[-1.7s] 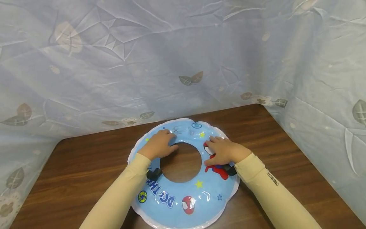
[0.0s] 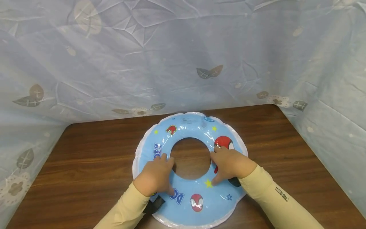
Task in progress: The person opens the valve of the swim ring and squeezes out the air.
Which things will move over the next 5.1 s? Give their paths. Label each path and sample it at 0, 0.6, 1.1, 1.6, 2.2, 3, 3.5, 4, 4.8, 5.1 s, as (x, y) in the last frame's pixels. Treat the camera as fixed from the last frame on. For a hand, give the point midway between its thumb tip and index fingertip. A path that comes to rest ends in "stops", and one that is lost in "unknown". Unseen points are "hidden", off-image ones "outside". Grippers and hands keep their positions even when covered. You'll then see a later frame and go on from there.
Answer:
left hand: (172, 177) (174, 154) (170, 159) (170, 162) (170, 169) (172, 166) unknown
right hand: (211, 172) (211, 152) (210, 154) (210, 154) (210, 163) (211, 159) (210, 159) (210, 162) (208, 161) (209, 160)

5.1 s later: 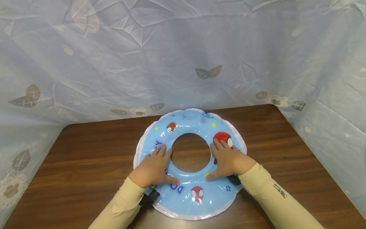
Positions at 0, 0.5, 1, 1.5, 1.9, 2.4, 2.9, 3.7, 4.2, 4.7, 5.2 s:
light blue Spider-Man swim ring: (191, 163) (191, 165) (194, 173) (193, 172) (194, 173) (193, 173) (193, 173) (194, 173) (195, 176) (195, 176) (194, 172)
left hand: (175, 164) (173, 163) (174, 171) (173, 169) (176, 166) (178, 164) (196, 144) (174, 146) (169, 159) (171, 167) (171, 168)
right hand: (208, 160) (211, 160) (211, 160) (211, 160) (211, 160) (210, 160) (210, 152) (210, 153) (211, 156) (212, 158) (212, 154)

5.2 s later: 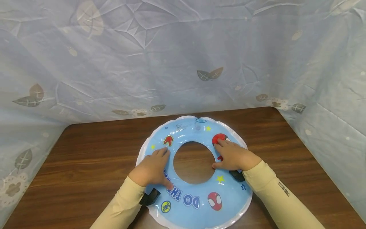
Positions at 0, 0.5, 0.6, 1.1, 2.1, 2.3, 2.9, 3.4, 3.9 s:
right hand: (212, 155) (213, 164) (213, 165) (213, 162) (212, 165) unknown

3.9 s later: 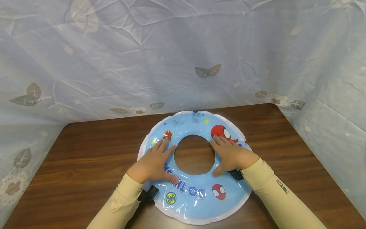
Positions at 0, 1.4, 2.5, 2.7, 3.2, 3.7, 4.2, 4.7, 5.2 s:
left hand: (176, 163) (187, 142) (177, 159) (177, 161) (178, 173) (177, 170) (174, 168) (175, 167) (170, 165)
right hand: (210, 158) (208, 140) (217, 154) (217, 154) (217, 165) (216, 165) (214, 167) (215, 166) (221, 163)

